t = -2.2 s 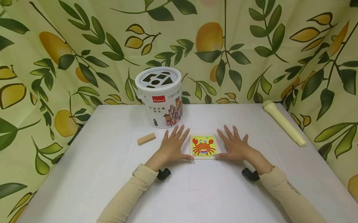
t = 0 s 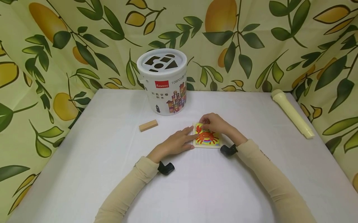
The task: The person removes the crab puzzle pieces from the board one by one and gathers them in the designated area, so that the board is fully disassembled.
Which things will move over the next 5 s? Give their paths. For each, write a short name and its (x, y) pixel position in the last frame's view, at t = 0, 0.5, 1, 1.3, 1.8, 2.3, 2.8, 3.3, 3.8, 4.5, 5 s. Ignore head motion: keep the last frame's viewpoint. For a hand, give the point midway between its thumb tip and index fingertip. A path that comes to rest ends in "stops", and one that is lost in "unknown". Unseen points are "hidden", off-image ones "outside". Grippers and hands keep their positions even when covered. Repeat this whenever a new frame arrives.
puzzle piece with open crab claw: (199, 128) (206, 124) (227, 124) (228, 125) (228, 125) hidden hidden hidden hidden hidden hidden
right hand: (202, 126) (211, 120) (232, 121) (233, 122) (232, 122) (209, 127) (205, 130) (205, 128) (208, 124) stops

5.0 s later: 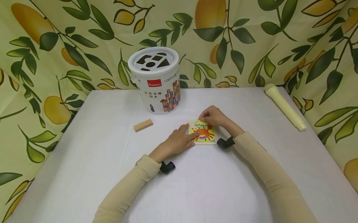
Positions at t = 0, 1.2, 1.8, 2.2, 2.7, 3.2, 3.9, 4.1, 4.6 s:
puzzle piece with crab eyes: (201, 125) (232, 121) stops
puzzle piece with round crab claw: (210, 127) (210, 127) (210, 127) (210, 127) (211, 125) (211, 126) (240, 122) (245, 122) (246, 122)
right hand: (203, 119) (236, 118) (222, 119) (210, 128) (210, 129) (213, 121) (242, 116) (248, 117) (248, 118)

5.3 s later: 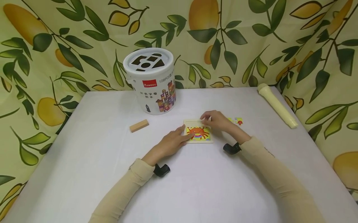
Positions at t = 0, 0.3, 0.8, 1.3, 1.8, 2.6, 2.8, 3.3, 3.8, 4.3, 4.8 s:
puzzle edge piece with crab arm and legs: (190, 130) (190, 130) (191, 130) (191, 128) (208, 122) (218, 130) (218, 130) hidden hidden hidden hidden
right hand: (205, 121) (193, 129) (194, 129) (194, 127) (211, 120) (223, 128) (223, 128) (203, 126) (199, 130) (198, 129) (200, 125)

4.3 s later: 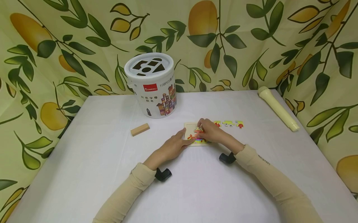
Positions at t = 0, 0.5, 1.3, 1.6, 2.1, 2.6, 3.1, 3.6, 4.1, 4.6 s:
puzzle piece with orange crab body: (199, 131) (199, 131) (218, 128) (229, 132) (230, 133) hidden hidden hidden hidden (230, 134)
puzzle edge piece with crab arm and legs: (206, 133) (206, 133) (206, 133) (206, 133) (206, 133) (206, 133) (204, 132) (204, 132) (206, 132) (218, 130)
right hand: (199, 132) (201, 128) (222, 125) (233, 128) (234, 129) (216, 127) (205, 135) (205, 134) (207, 128) (219, 126)

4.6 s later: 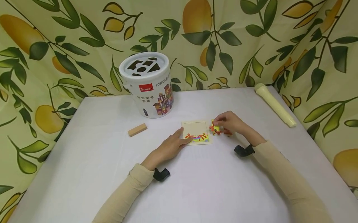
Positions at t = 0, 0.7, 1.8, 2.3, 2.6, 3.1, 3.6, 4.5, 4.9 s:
puzzle edge piece with crab arm and legs: (215, 129) (240, 132) stops
yellow corner puzzle piece with crab legs: (189, 137) (189, 137) (189, 137) (189, 138) (189, 138) (189, 138) (204, 132) (216, 142) (216, 142)
right hand: (216, 125) (243, 128) (192, 135) (190, 138) (191, 138) (192, 134) (207, 129) (221, 138) (218, 135)

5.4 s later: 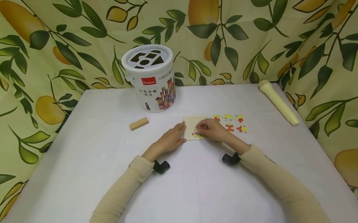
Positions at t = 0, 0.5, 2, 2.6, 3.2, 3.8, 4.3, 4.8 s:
puzzle piece with striped crab belly: (197, 134) (198, 134) (221, 130) (232, 139) stops
right hand: (200, 131) (198, 136) (225, 126) (237, 136) (227, 133) (207, 137) (207, 134) (211, 129)

